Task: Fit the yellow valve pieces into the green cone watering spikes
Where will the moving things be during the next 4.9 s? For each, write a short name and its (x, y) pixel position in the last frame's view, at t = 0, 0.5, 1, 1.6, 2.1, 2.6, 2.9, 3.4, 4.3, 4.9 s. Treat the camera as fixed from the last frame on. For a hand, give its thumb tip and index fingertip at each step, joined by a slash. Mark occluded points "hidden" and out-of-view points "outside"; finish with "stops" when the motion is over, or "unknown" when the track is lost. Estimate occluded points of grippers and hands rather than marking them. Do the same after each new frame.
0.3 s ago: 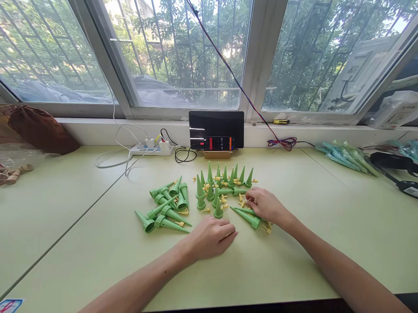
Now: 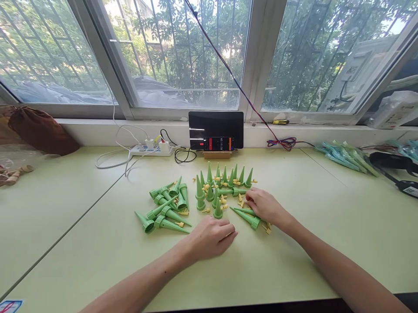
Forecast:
small yellow valve piece: (246, 201) (239, 198) (229, 211) (229, 210) (228, 209) (230, 210) (232, 205) (235, 203) (228, 204) (228, 204)
left hand: (234, 231)/(225, 242) (232, 226)/(227, 237) (231, 222)/(227, 230) (228, 217)/(225, 228) (225, 212)/(223, 225) (225, 212)/(221, 225) (219, 207)/(219, 217) (222, 205)/(216, 206) (224, 208)/(223, 212) (224, 208)/(222, 213)
right hand: (248, 200)/(248, 205) (242, 197)/(241, 203) (232, 210)/(235, 221) (233, 211)/(232, 217) (235, 211)/(227, 213) (234, 212)/(229, 213) (237, 207)/(232, 207) (237, 204)/(233, 204) stops

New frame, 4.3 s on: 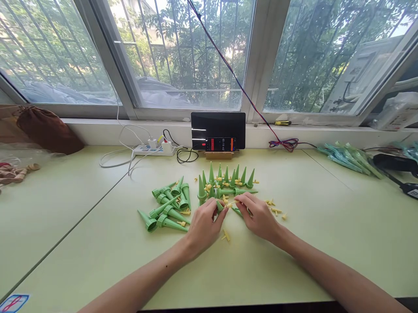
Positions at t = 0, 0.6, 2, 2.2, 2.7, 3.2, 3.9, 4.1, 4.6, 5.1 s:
green cone watering spike: (219, 207) (219, 207) (222, 204) (223, 203) (228, 202) (227, 202) (228, 200) (233, 197) stops
left hand: (226, 208)/(225, 212) (225, 207)/(223, 213) (224, 209)/(221, 214) (224, 210)/(224, 204) (223, 208)/(223, 206) (217, 206)/(214, 210) (215, 209)/(211, 214) (214, 209)/(211, 215) (216, 209)/(214, 216) (227, 215)/(218, 229)
right hand: (239, 204)/(234, 203) (240, 203)/(235, 205) (238, 205)/(237, 211) (239, 204)/(238, 209) (239, 203)/(239, 208) (242, 205)/(243, 211) (239, 215)/(226, 210) (240, 213)/(230, 208) (239, 212)/(238, 218) (234, 215)/(240, 223)

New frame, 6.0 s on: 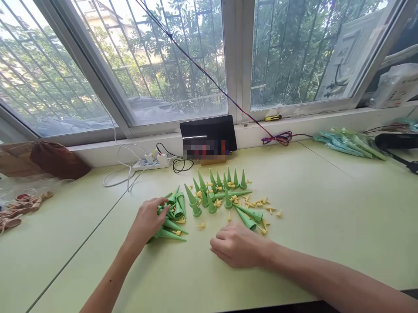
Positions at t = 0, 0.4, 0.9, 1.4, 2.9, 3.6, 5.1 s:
green cone watering spike: (161, 210) (166, 211) (161, 209) (159, 224) (217, 225) (215, 217) (213, 223)
left hand: (168, 206)/(169, 205) (171, 208)/(173, 211) (168, 200)/(169, 201) (170, 210)/(169, 209) (225, 227)/(226, 226) (221, 220)/(222, 216) (217, 214)/(222, 216)
right hand: (217, 245)/(225, 253) (217, 247)/(222, 254) (216, 246)/(222, 253) (218, 244)/(223, 253) (249, 194)/(246, 194) (257, 195)/(250, 196) (254, 199)/(257, 202)

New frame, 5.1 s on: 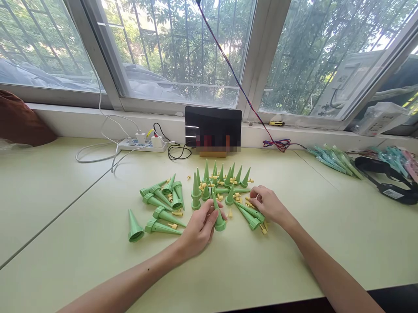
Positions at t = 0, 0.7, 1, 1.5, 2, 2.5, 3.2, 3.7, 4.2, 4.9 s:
small yellow valve piece: hidden hidden hidden (248, 198) (249, 197) (243, 201) (228, 216) (224, 218) stops
left hand: (220, 209)/(221, 211) (220, 210)/(222, 213) (220, 211)/(223, 213) (224, 213)/(223, 211) (224, 210)/(221, 221) (221, 209)/(220, 215) (217, 208)/(219, 208) (218, 208)/(220, 208) (218, 209)/(220, 209) (220, 210)/(219, 215)
right hand: (251, 198)/(253, 202) (249, 199)/(247, 202) (249, 199)/(248, 202) (250, 199)/(248, 200) (250, 198)/(252, 200) (246, 201)/(244, 202) (233, 218)/(228, 217) (231, 220)/(226, 222) stops

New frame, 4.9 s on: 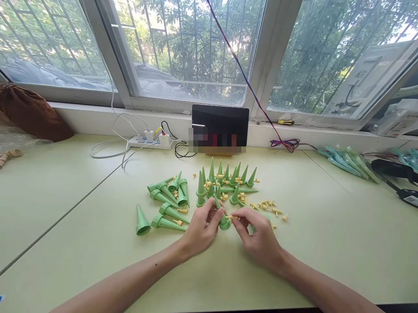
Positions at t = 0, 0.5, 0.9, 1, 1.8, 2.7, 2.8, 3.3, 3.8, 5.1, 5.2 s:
left hand: (225, 208)/(223, 214) (226, 208)/(223, 213) (224, 211)/(225, 215) (224, 212)/(225, 215) (223, 216)/(225, 219) (222, 211)/(222, 214) (222, 211)/(222, 214) (223, 215)/(225, 217) (222, 212)/(224, 213) (230, 217)/(230, 213) (229, 215)/(230, 215)
right hand: (235, 219)/(231, 222) (234, 218)/(231, 222) (235, 217)/(230, 220) (235, 217)/(230, 220) (233, 218)/(235, 230) (235, 218)/(230, 219) (236, 217)/(231, 220) (236, 217)/(239, 232) (233, 219)/(232, 223) (239, 212)/(243, 229) (238, 212)/(241, 227)

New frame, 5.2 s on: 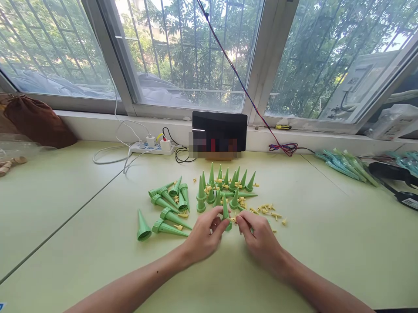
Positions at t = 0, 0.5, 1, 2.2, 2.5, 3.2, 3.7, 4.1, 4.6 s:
left hand: (230, 219)/(230, 219) (232, 222)/(231, 216) (230, 227)/(231, 217) (230, 228)/(230, 220) (232, 229)/(229, 223) (232, 228)/(232, 221) (233, 224)/(231, 215) (235, 225)/(232, 219) (232, 229)/(229, 228)
right hand: (238, 216)/(241, 232) (237, 218)/(236, 224) (238, 218)/(240, 228) (236, 218)/(236, 228) (237, 219)/(246, 234) (238, 217)/(245, 234) (238, 216)/(237, 226) (238, 218)/(240, 230) (237, 219)/(250, 234)

